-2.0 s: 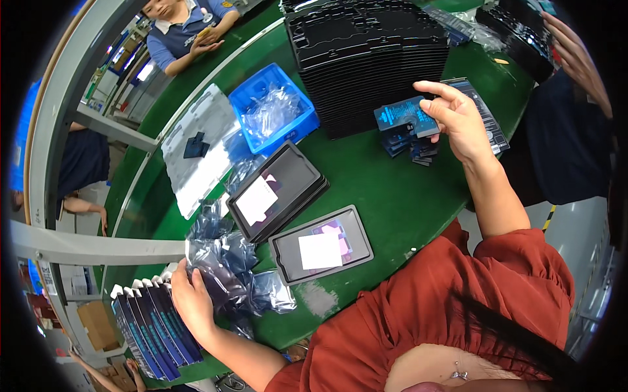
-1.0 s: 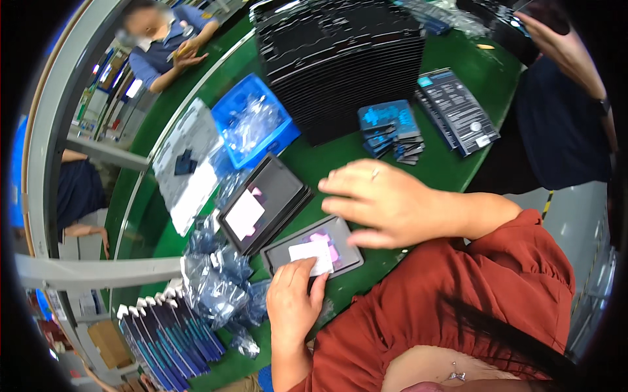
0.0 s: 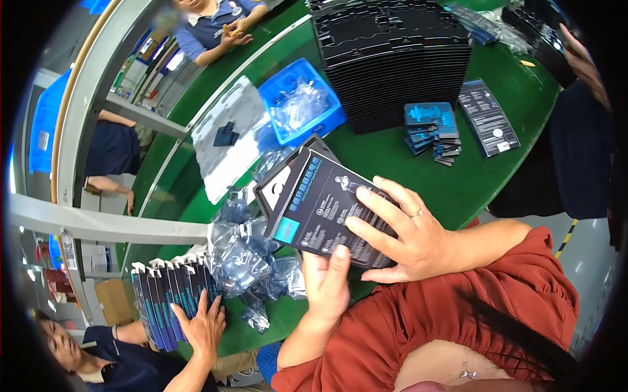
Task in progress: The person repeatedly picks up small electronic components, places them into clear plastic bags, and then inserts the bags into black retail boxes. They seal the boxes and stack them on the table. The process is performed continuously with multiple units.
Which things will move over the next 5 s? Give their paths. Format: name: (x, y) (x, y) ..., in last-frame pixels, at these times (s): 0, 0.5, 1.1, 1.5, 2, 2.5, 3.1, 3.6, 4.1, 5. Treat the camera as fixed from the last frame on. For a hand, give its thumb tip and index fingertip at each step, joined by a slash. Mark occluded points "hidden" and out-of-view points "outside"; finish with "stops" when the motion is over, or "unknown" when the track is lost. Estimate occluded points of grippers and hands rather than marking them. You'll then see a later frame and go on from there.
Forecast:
blue and black phone battery: hidden hidden hidden hidden (361, 235) (327, 236) (326, 246) (283, 193) (285, 188) (280, 191)
black retail box: (334, 211) (351, 259) (362, 300) (342, 294) (289, 298) (209, 309) stops
black tray with white leaflet: hidden hidden hidden (404, 253) (369, 230) (333, 237) (331, 245) (286, 193) (288, 190) (292, 187)
translucent anti-static bag: hidden hidden hidden (380, 266) (361, 235) (327, 236) (326, 247) (283, 193) (285, 188) (279, 188)
left hand: (342, 248)/(322, 213) (324, 255)/(326, 231) (336, 276)/(340, 259) (329, 281)/(330, 266) (265, 296)/(262, 280) (192, 311)/(189, 310) (280, 268)/(270, 252) (273, 257)/(262, 240) (291, 228)/(273, 206) (305, 225)/(307, 207)
right hand: (372, 269)/(353, 220) (386, 236)/(375, 230) (395, 280)/(381, 272) (434, 271)/(431, 235) (426, 232)/(375, 197) (379, 252)/(341, 206) (377, 260)/(339, 220) (323, 194)/(286, 169) (329, 193)/(297, 175) (299, 179)/(284, 163)

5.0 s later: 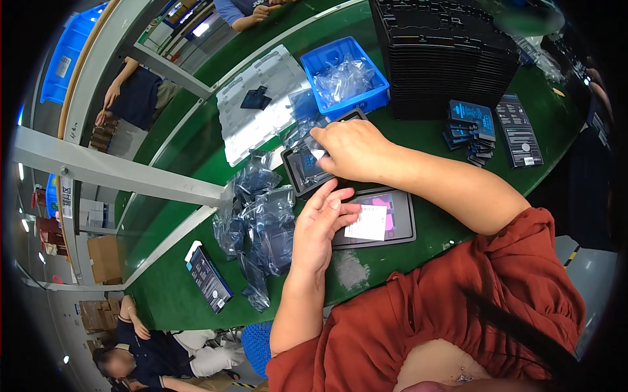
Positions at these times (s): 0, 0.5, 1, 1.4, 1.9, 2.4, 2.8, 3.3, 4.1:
blue and black phone battery: (310, 160) (312, 160) (332, 207) (354, 235) (379, 267) (384, 282) (342, 250) (352, 233) (377, 226)
translucent anti-static bag: (310, 157) (311, 158) (334, 219) (364, 244) (377, 269) (383, 282) (347, 254) (353, 237) (364, 251)
torn plastic strip: hidden hidden hidden hidden hidden hidden (393, 282) (327, 76) hidden
left hand: (334, 198)/(335, 182) (321, 192)/(339, 180) (305, 198)/(319, 197) (358, 216)/(359, 212) (379, 240)/(376, 246) (386, 251)/(385, 256) (318, 212)/(329, 218) (327, 215)/(335, 214) (356, 218)/(355, 214)
right hand: (332, 151)/(319, 132) (326, 141)/(304, 129) (368, 273)/(361, 266) (370, 230)/(362, 206) (385, 249)/(395, 237) (408, 266)/(417, 255) (421, 319)/(433, 304) (347, 86)/(333, 68) (371, 236)/(379, 227)

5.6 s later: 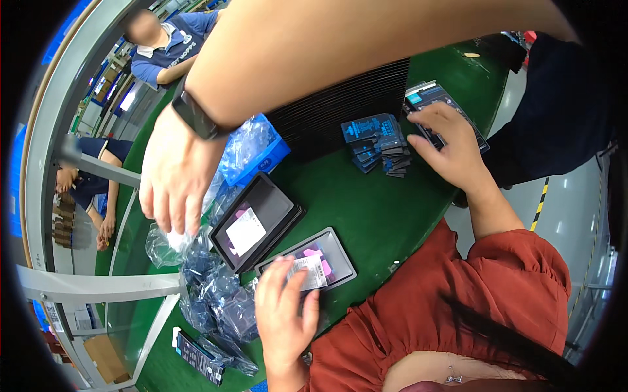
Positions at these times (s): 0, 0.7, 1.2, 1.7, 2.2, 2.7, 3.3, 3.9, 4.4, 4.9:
blue and black phone battery: hidden hidden hidden hidden hidden (343, 300) (255, 220) (245, 226) (240, 230) (243, 244)
black retail box: (444, 116) (457, 104) (277, 277) (308, 296) (327, 333) (303, 343) (209, 319) (200, 325) stops
black tray with white leaflet: hidden hidden hidden hidden hidden (360, 286) (261, 216) (254, 222) (251, 225) (245, 223)
translucent anti-static bag: hidden hidden hidden hidden hidden (357, 288) (262, 214) (249, 222) (243, 228) (254, 242)
left hand: (313, 294)/(303, 271) (333, 287)/(320, 262) (286, 288)/(261, 258) (302, 302)/(282, 263) (324, 319)/(325, 289) (296, 329)/(292, 306) (189, 316)/(183, 309) (185, 322)/(172, 311) (173, 301)/(167, 294) (242, 270)/(252, 250)
right hand: (413, 140)/(414, 115) (446, 152)/(468, 97) (340, 273)/(315, 262) (347, 269)/(327, 273) (384, 321)/(370, 303) (392, 292)/(325, 286) (295, 222)/(243, 200) (280, 229)/(243, 218) (262, 235)/(233, 208) (274, 237)/(241, 231)

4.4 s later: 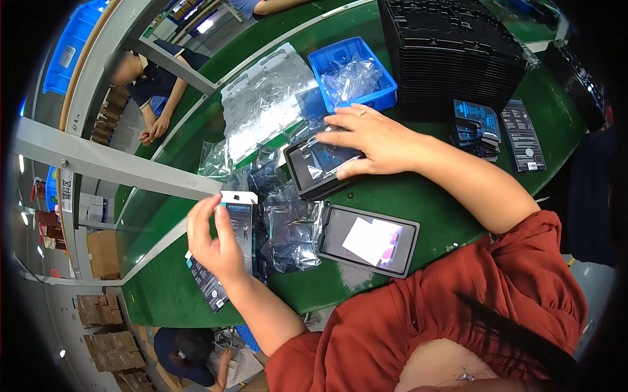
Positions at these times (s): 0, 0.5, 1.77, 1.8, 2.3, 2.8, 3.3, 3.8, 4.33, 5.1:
blue and black phone battery: (322, 159) (329, 168) (373, 278) (368, 268) (356, 240) (370, 242) (372, 237) (377, 171) (380, 180) (390, 159)
black retail box: (238, 235) (238, 235) (238, 235) (238, 235) (238, 235) (238, 235) (238, 235) (238, 235) (232, 229) (219, 256)
translucent anti-static bag: (322, 159) (333, 174) (375, 273) (368, 267) (352, 245) (366, 258) (361, 258) (264, 252) (308, 219) (308, 219)
left hand: (219, 207)/(216, 197) (315, 195)/(331, 180) (365, 231)/(367, 236) (359, 226)/(361, 233) (333, 215)/(337, 218) (360, 221)/(361, 218) (354, 220)/(354, 215) (241, 228)/(233, 218) (249, 249)/(212, 227) (318, 257)/(291, 217)
right hand: (342, 171)/(322, 134) (366, 173)/(339, 152) (408, 276)/(417, 265) (413, 287)/(421, 276) (384, 239)/(381, 231) (373, 247)/(374, 236) (372, 237)/(380, 230) (398, 161)/(400, 180) (400, 170)/(402, 178) (407, 155)/(394, 133)

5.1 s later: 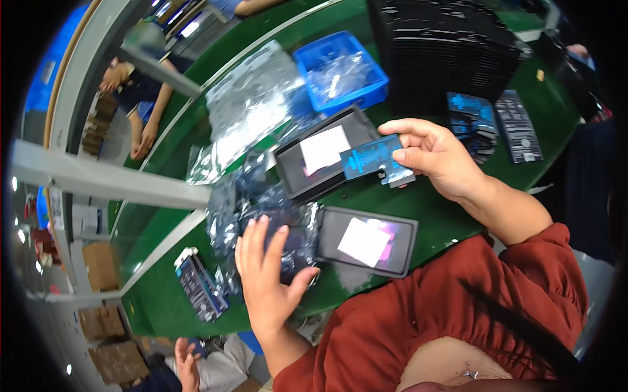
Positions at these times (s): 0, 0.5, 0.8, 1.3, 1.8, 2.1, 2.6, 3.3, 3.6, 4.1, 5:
blue and black phone battery: (377, 160) (474, 106) (467, 110) stops
black tray with white leaflet: (365, 242) (365, 242) (365, 242) (365, 242) (365, 242) (365, 242) (363, 226) (371, 225) (363, 230) stops
black retail box: (519, 126) (519, 126) (516, 114) (524, 114) (512, 120) (516, 120) (515, 127) stops
left hand: (310, 266)/(279, 228) (296, 238)/(263, 205) (379, 247)/(376, 208) (381, 249)/(379, 213) (385, 249)/(382, 217) (384, 270)/(379, 214) (385, 257)/(358, 201) (377, 237)/(349, 190) (338, 211)/(313, 175) (304, 199)/(273, 172) (358, 270)/(319, 209)
right hand: (395, 155)/(379, 133) (486, 106)/(486, 89) (509, 103)/(520, 91) (518, 141)/(535, 118) (504, 147)/(520, 122) (510, 141)/(523, 121) (461, 182)/(459, 169) (473, 150)/(475, 113) (414, 200)/(395, 168) (386, 194)/(364, 168) (389, 244)/(355, 205)

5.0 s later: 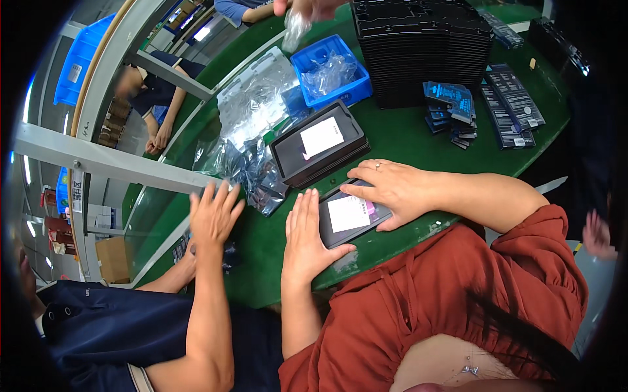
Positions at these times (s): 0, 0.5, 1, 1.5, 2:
black tray with white leaflet: (351, 213) (335, 233) (343, 243) (331, 156) (296, 124)
left hand: (351, 251)/(314, 190) (334, 260)/(294, 244) (363, 274)/(329, 229) (343, 199)/(332, 133) (303, 160)/(289, 110)
right hand: (379, 225)/(347, 187) (378, 253)/(361, 215) (383, 249)/(377, 244) (375, 149)/(363, 130) (376, 177)/(363, 154)

